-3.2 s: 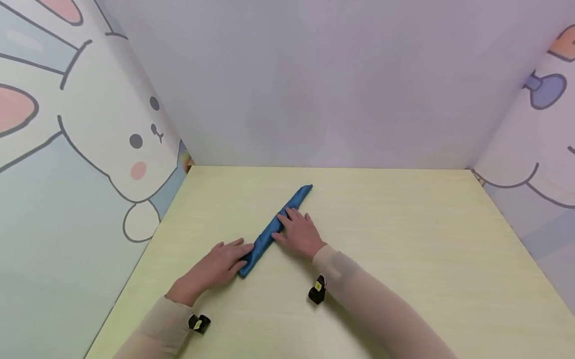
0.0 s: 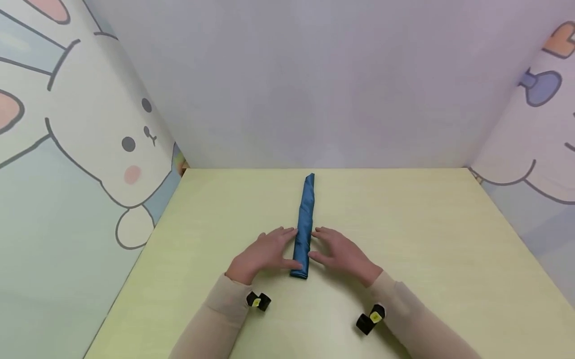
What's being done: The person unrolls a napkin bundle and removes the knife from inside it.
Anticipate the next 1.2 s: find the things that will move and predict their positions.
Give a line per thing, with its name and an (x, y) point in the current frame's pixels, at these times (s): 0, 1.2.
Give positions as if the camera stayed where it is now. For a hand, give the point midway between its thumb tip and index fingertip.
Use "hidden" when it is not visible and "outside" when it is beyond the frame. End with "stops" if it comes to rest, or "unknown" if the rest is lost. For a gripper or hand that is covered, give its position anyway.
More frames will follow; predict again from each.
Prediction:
left hand: (300, 250) (312, 255)

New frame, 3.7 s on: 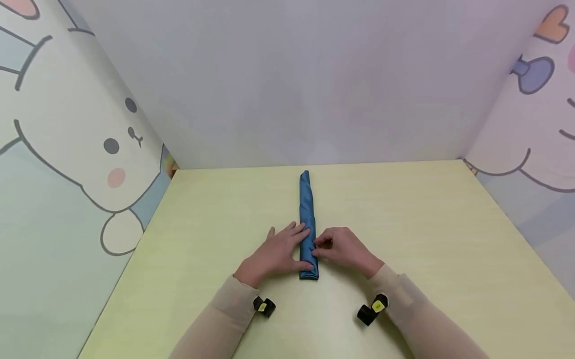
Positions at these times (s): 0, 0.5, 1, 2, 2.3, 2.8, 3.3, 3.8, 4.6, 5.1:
right hand: (314, 253) (314, 252) (317, 251) (316, 253) (317, 252) (317, 258) (318, 258) (320, 254) (337, 270) (338, 270)

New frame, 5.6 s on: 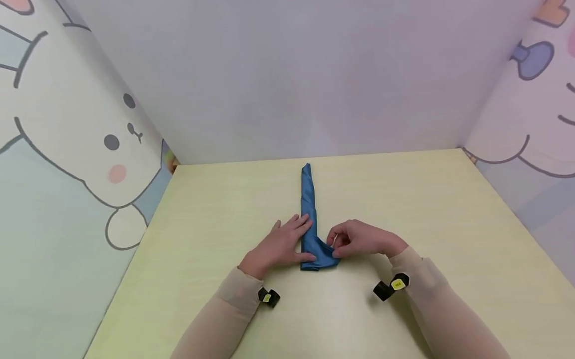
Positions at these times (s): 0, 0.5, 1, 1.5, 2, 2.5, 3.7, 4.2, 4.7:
blue rolled cloth napkin: (309, 218) (309, 218) (309, 220) (309, 219) (309, 220) (306, 222) (305, 228) stops
left hand: (315, 241) (314, 241) (296, 249) (294, 255) (293, 260) (286, 259) (270, 261) (291, 252) (289, 254)
right hand: (333, 255) (331, 254) (319, 255) (301, 253) (294, 255) (301, 240) (302, 239) stops

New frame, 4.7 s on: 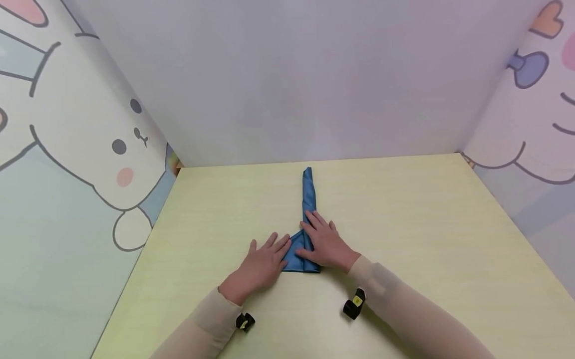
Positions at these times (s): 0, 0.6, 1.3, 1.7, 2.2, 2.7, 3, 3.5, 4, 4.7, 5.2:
blue rolled cloth napkin: (305, 232) (306, 233) (309, 232) (311, 232) (315, 233) (317, 233) (318, 233) (312, 235) stops
right hand: (298, 239) (303, 238) (310, 239) (312, 238) (317, 238) (323, 236) (323, 236) (306, 236) stops

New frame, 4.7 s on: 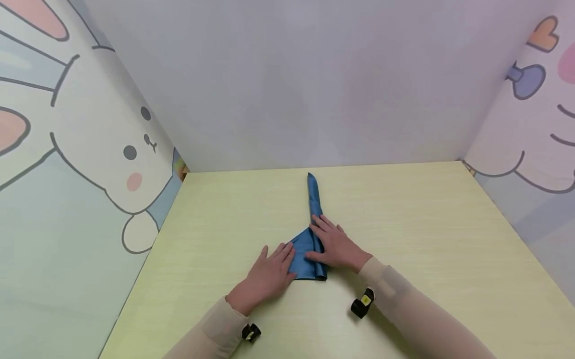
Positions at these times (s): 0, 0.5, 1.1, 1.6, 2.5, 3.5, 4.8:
right hand: (308, 242) (310, 241) (321, 239) (315, 242) (315, 241) unknown

